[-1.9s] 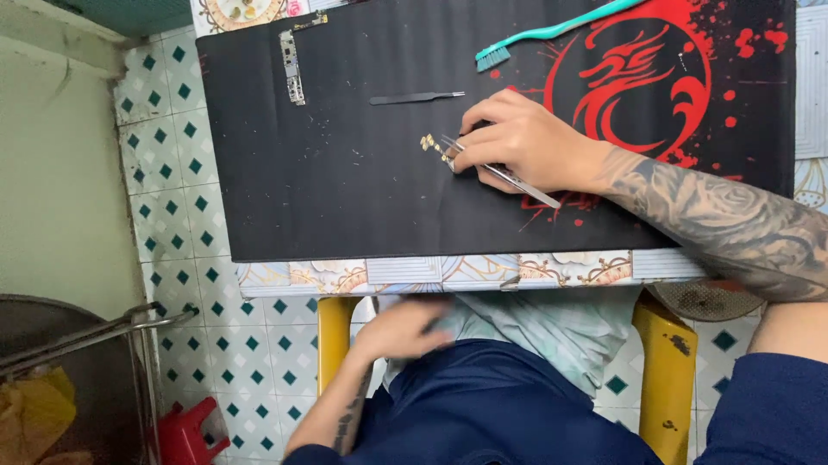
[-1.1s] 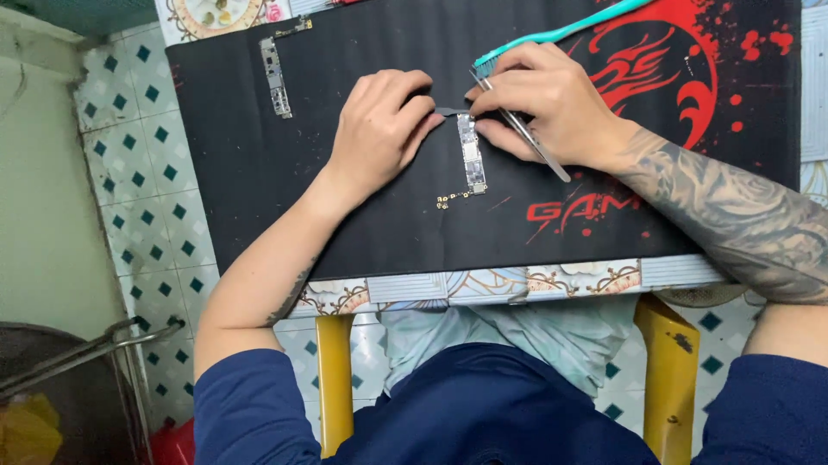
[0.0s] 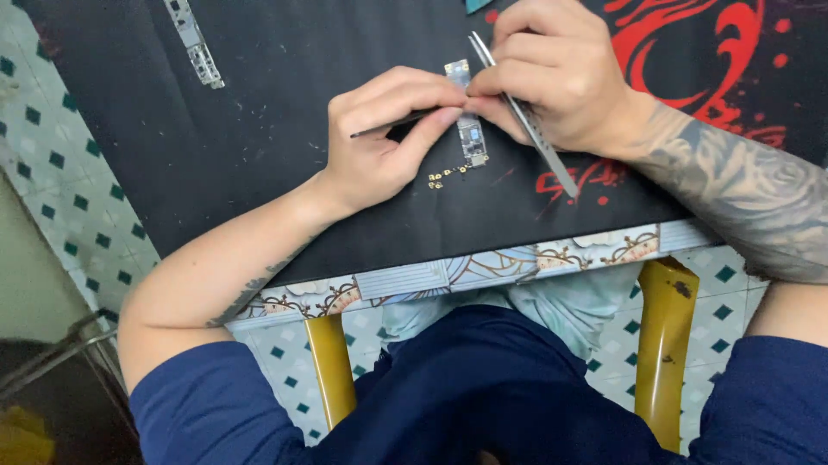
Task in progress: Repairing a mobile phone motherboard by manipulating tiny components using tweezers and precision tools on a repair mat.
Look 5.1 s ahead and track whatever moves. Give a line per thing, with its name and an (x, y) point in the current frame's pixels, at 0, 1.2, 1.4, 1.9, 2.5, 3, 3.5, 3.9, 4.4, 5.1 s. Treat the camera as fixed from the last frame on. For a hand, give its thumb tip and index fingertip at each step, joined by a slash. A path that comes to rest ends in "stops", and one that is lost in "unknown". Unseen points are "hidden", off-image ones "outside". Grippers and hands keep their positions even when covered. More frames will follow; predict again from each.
silver perforated tweezers: (524, 116) (547, 106) (558, 108) (550, 128) (594, 54) (555, 48) (574, 78) stops
black tweezers: (404, 120) (423, 169) (433, 159) (397, 143) (404, 140) (387, 125) (389, 118) stops
phone motherboard: (467, 114) (479, 125) (477, 125) (475, 133) (479, 123) stops
left hand: (458, 102)/(464, 97) (469, 156)/(479, 146) (465, 146)/(476, 135) (453, 128)/(454, 124) (457, 120)/(455, 125) (435, 101)/(438, 109) (435, 97)/(425, 110) (433, 95)/(424, 114) (437, 96)/(427, 111) (437, 103)/(427, 114)
right hand: (466, 92)/(481, 86) (484, 104)/(487, 81) (487, 104)/(503, 76) (487, 111)/(502, 96) (542, 40)/(516, 35) (466, 68)/(471, 52) (484, 97)/(524, 95) (482, 94)/(522, 96) (485, 91)/(524, 96) (488, 99)/(526, 99)

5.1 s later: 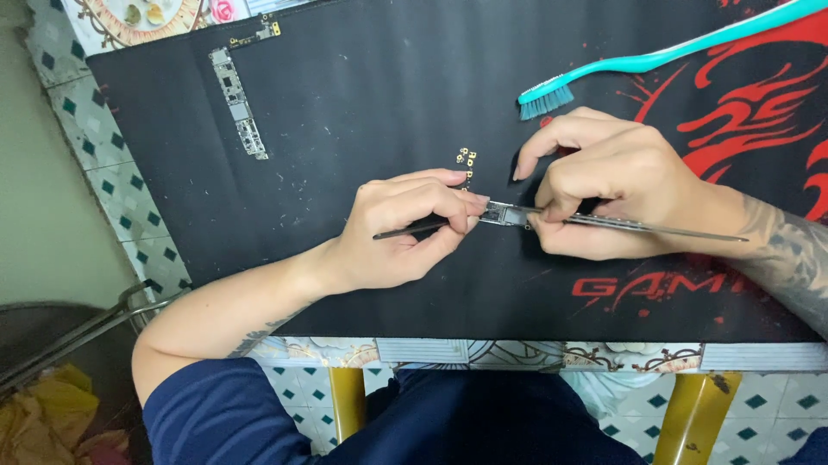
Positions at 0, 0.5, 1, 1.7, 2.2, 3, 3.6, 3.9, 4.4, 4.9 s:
silver perforated tweezers: (616, 223) (617, 222) (612, 222) (617, 223) (614, 226) (622, 232) (573, 218) (579, 207) (639, 216) (613, 251)
black tweezers: (426, 226) (425, 224) (424, 224) (427, 219) (427, 219) (429, 220) (425, 233) (428, 307) (435, 248) (432, 241)
left hand: (472, 218)/(461, 231) (470, 216)/(460, 230) (468, 215)/(459, 231) (471, 217)/(453, 221) (471, 215)/(449, 222) (470, 215)/(448, 226) (465, 220)/(457, 231) (474, 274)/(480, 280) (474, 241)/(464, 256) (473, 239)/(452, 240)
right hand: (526, 222)/(567, 230) (523, 219)/(566, 226) (525, 221)/(566, 226) (525, 224)/(564, 227) (524, 223)/(559, 227) (523, 222)/(565, 228) (509, 226)/(523, 193) (518, 198)/(520, 189) (529, 200)/(546, 198) (519, 255)/(557, 256)

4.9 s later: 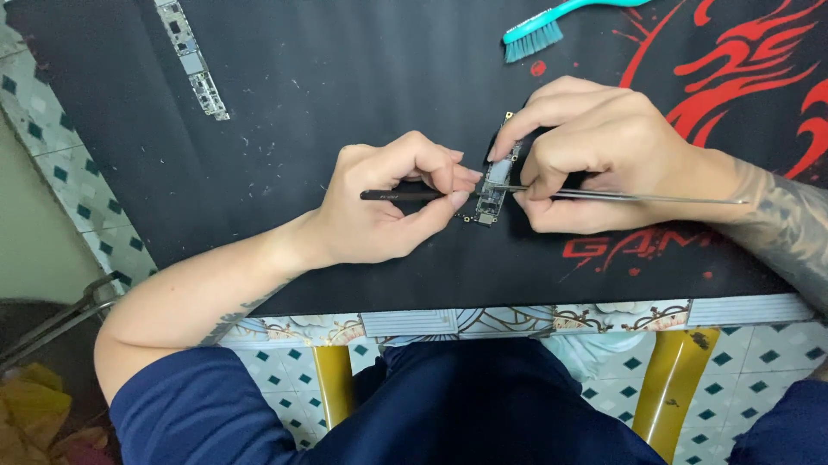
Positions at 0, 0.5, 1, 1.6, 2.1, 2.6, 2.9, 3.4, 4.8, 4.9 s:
silver perforated tweezers: (613, 196) (612, 194) (570, 172) (579, 170) (620, 193) stops
left hand: (463, 193)/(440, 194) (466, 192)/(440, 194) (467, 187)/(454, 185) (462, 186)/(456, 199) (454, 177)/(434, 192) (460, 179)/(435, 195) (464, 180)/(433, 197) stops
right hand: (512, 207)/(553, 207) (516, 199)/(550, 203) (501, 172)/(496, 167) (508, 166)/(507, 165) (512, 199)/(553, 204) (514, 200)/(550, 208) (518, 196)/(549, 205) stops

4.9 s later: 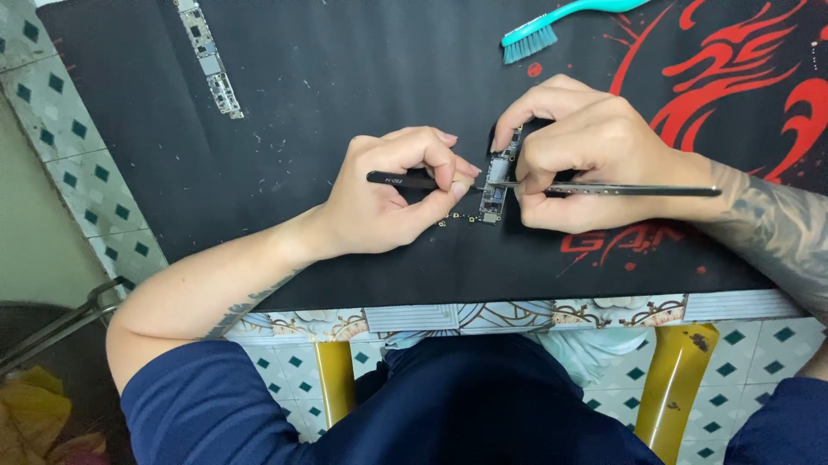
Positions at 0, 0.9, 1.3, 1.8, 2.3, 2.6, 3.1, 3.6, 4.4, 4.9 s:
silver perforated tweezers: (604, 189) (618, 210) (650, 186) (619, 200) (595, 218) (592, 228) (599, 223) (594, 227) stops
right hand: (513, 187)/(546, 201) (527, 178)/(570, 206) (550, 145)/(593, 180) (516, 181)/(542, 197) (498, 191)/(542, 203) (497, 190)/(542, 205) (499, 190)/(552, 204) stops

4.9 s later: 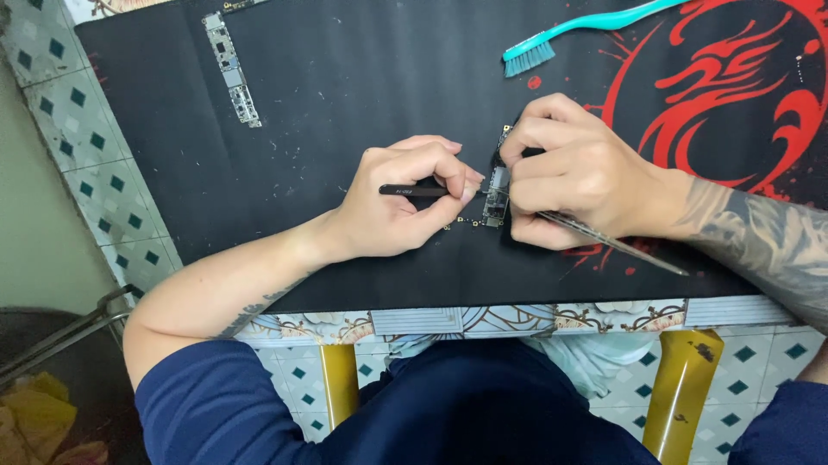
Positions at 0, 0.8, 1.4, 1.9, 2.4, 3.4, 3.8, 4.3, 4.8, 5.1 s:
silver perforated tweezers: (589, 232) (588, 234) (578, 192) (557, 185) (558, 217) (637, 147) (601, 188) (598, 195) (599, 192) (593, 198)
black tweezers: (432, 191) (432, 191) (433, 192) (425, 186) (410, 176) (421, 195) stops
left hand: (462, 187)/(448, 201) (469, 187)/(448, 200) (468, 186)/(449, 201) (469, 184)/(450, 180) (459, 168)/(439, 166) (471, 185)/(466, 194) (470, 188)/(455, 206) (467, 183)/(453, 202) (465, 183)/(457, 201) (459, 184)/(454, 203)
right hand: (500, 193)/(548, 207) (499, 196)/(549, 209) (499, 163)/(515, 166) (495, 164)/(498, 160) (493, 190)/(518, 173) (528, 152)/(558, 154) (521, 198)/(545, 202) (518, 198)/(552, 204) (519, 189)/(536, 193) (513, 202)/(542, 203)

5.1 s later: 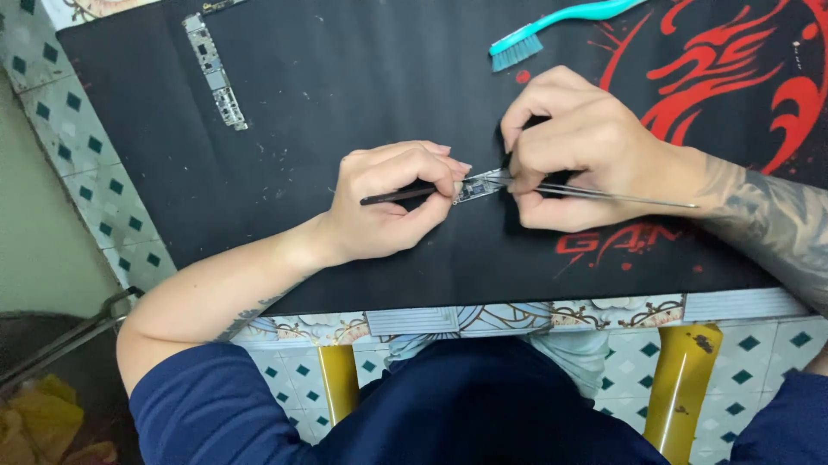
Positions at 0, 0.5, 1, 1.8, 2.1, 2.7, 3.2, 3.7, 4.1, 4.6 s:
silver perforated tweezers: (585, 192) (579, 213) (594, 153) (566, 163) (568, 150) (570, 141) (592, 131) (600, 131) (604, 139) (598, 149)
left hand: (449, 181)/(444, 200) (447, 180)/(442, 197) (445, 185)/(442, 200) (453, 187)/(447, 198) (460, 189)/(452, 188) (471, 214)/(455, 204) stops
right hand: (504, 197)/(533, 198) (499, 184)/(535, 199) (500, 143)/(506, 143) (494, 144)/(498, 135) (494, 132)/(486, 132) (504, 122)/(478, 87) (540, 102)/(501, 58) (552, 97)/(503, 78) (550, 95)/(507, 81) (522, 87)/(511, 89)

